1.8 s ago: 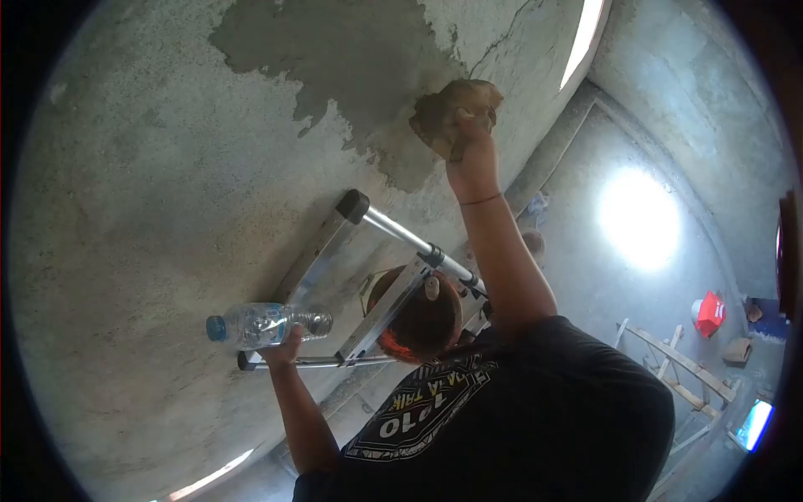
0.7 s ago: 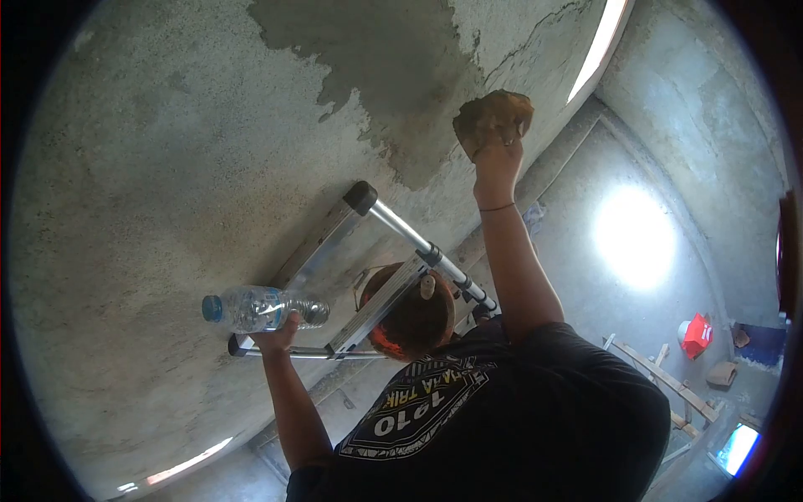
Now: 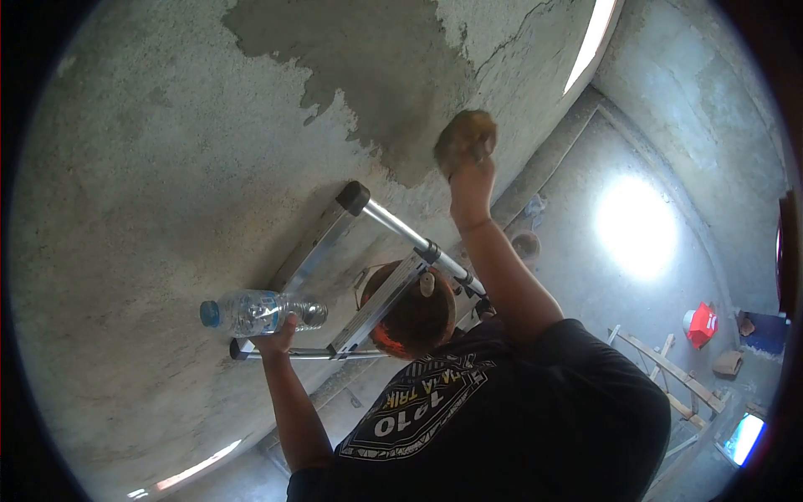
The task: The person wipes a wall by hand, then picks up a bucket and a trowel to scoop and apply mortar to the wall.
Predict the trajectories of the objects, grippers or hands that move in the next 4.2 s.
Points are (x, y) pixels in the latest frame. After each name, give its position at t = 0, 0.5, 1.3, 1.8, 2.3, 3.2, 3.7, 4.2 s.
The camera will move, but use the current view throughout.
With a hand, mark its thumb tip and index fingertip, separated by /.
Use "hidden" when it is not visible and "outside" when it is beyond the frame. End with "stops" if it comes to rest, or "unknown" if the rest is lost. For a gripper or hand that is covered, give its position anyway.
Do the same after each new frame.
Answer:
crumpled brown paper: (465, 139) (449, 126) (423, 95) (429, 94) (424, 98) (417, 45) (392, 106) (415, 144)
right hand: (459, 143)/(454, 132) (442, 132)/(438, 120) (411, 102)/(417, 85) (421, 104)/(425, 85) (425, 100)/(426, 83) (417, 61)/(404, 35) (392, 89)/(386, 82) (415, 122)/(408, 119)

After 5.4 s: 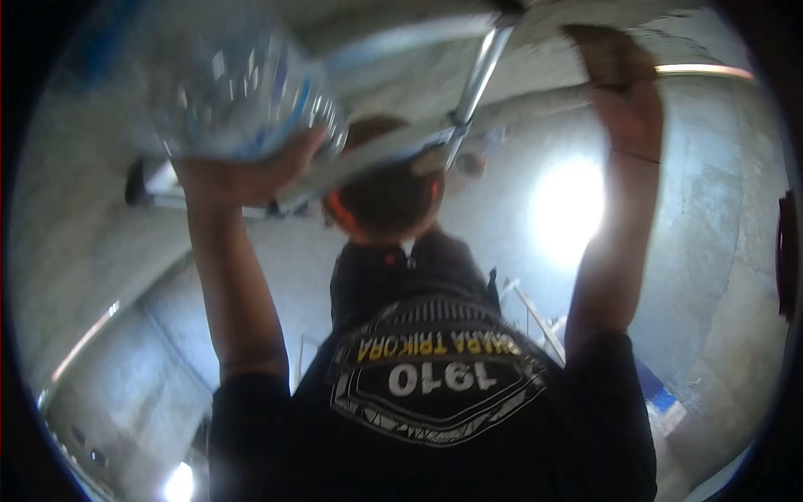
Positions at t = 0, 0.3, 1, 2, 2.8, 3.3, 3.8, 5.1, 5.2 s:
crumpled brown paper: (610, 56) hidden hidden hidden (687, 31) hidden (716, 56) hidden hidden
clear plastic water bottle with blue cap: (232, 94) (232, 100) (234, 103) (215, 118) (219, 115) (224, 116) (233, 112) (223, 118) (221, 118)
left hand: (313, 141)/(268, 77) (295, 142)/(229, 68) (285, 130)/(222, 78) (272, 140)/(202, 86) (276, 141)/(203, 82) (277, 141)/(211, 89) (286, 135)/(234, 83) (287, 150)/(224, 92) (282, 149)/(213, 91)

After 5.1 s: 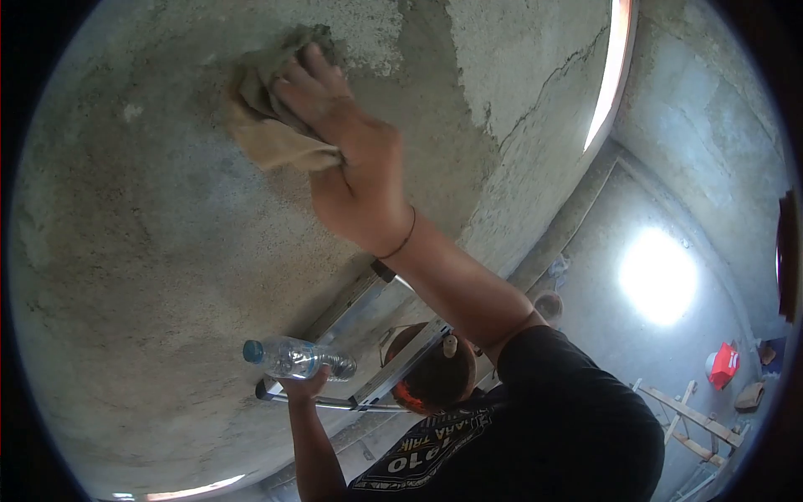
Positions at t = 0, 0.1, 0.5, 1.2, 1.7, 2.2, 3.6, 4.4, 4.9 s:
crumpled brown paper: (279, 110) (398, 122) (401, 3) (484, 19) (482, 23) (392, 88) (455, 197) (465, 177) (462, 205)
right hand: (324, 131)/(290, 93) (386, 140)/(387, 96) (404, 50)/outside (479, 39)/(484, 2) (465, 59)/(461, 24) (399, 130)/(403, 75) (442, 210)/(443, 188) (454, 196)/(459, 173) (450, 214)/(449, 201)

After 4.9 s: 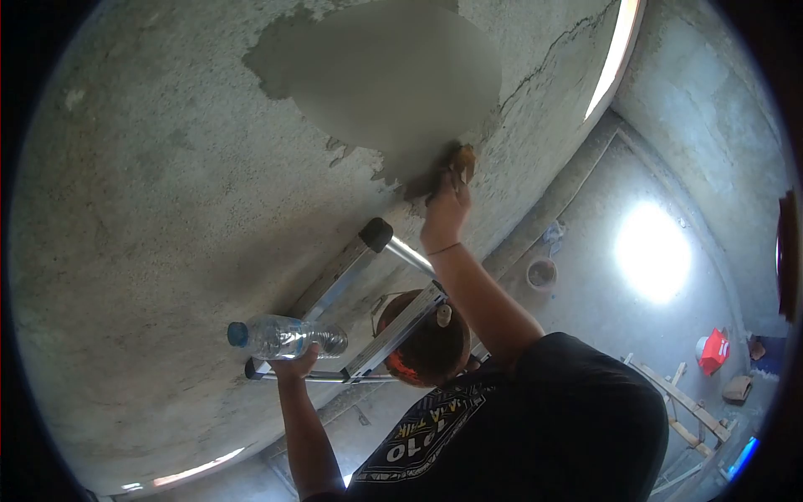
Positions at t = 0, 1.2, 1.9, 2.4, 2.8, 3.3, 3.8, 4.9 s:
crumpled brown paper: (459, 168) (367, 139) (351, 226) (468, 262) (456, 213) (462, 232) (456, 207) (484, 195)
left hand: (319, 348)/(283, 323) (326, 345)/(299, 321) (313, 343)/(288, 323) (316, 346)/(281, 322) (317, 345)/(284, 322) (312, 347)/(283, 324) (315, 345)/(277, 320) (320, 340)/(286, 317)
right hand: (446, 177)/(445, 164) (356, 172)/(354, 135) (361, 245)/(345, 221) (474, 260)/(463, 252) (447, 218)/(451, 211) (455, 255)/(453, 246) (443, 219)/(439, 206) (488, 185)/(475, 179)

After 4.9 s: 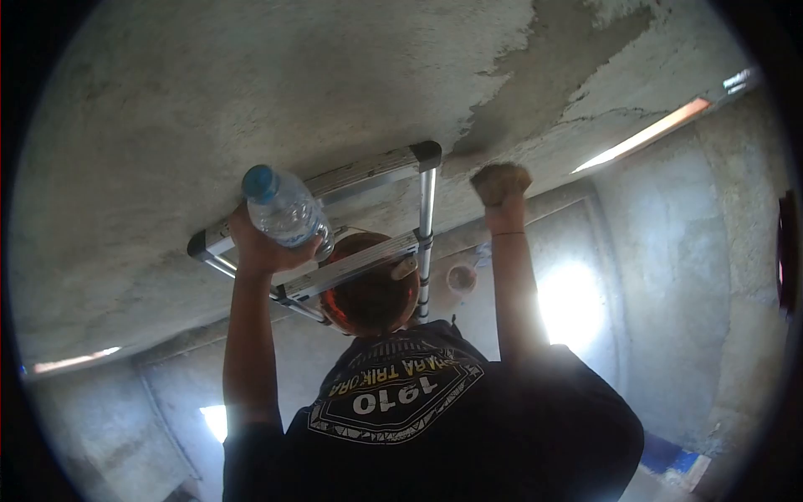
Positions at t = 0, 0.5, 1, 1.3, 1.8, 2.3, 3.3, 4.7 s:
crumpled brown paper: (501, 181) (548, 141) (513, 152) (485, 179) (484, 192) (489, 173) (431, 225) (401, 254)
clear plastic water bottle with blue cap: (286, 211) (295, 206) (296, 202) (295, 201) (288, 206) (286, 206) (291, 198) (292, 194)
right hand: (510, 175)/(500, 165) (556, 145)/(544, 126) (527, 146)/(510, 135) (501, 161)/(485, 157) (495, 178)/(485, 173) (512, 181)/(494, 160) (462, 240)/(438, 200) (411, 271)/(413, 263)

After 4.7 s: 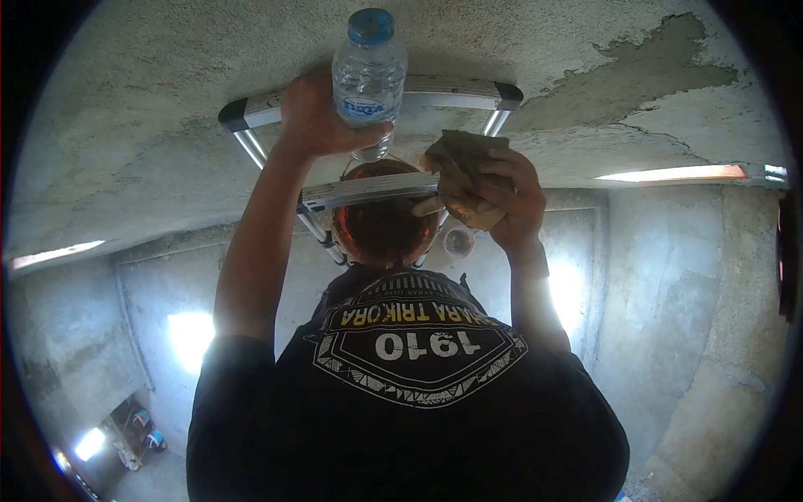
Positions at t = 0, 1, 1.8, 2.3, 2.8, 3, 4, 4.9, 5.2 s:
crumpled brown paper: (467, 177) (479, 167) (497, 159) (533, 150) (591, 143) (589, 157) (498, 176) (608, 119) (610, 117)
clear plastic water bottle with blue cap: (369, 80) (369, 83) (365, 83) (364, 83) (362, 83) (363, 82) (362, 83) (332, 98) (323, 98)
left hand: (382, 127)/(367, 78) (381, 127)/(370, 79) (381, 128)/(367, 79) (379, 126)/(365, 77) (377, 127)/(364, 77) (380, 128)/(364, 77) (381, 126)/(364, 75) (353, 131)/(331, 77) (350, 130)/(319, 71)
right hand: (470, 198)/(478, 189) (486, 194)/(482, 165) (507, 188)/(504, 174) (562, 178)/(531, 141) (600, 178)/(586, 137) (616, 189)/(596, 140) (518, 185)/(507, 164) (604, 119)/(615, 116) (590, 112)/(609, 105)

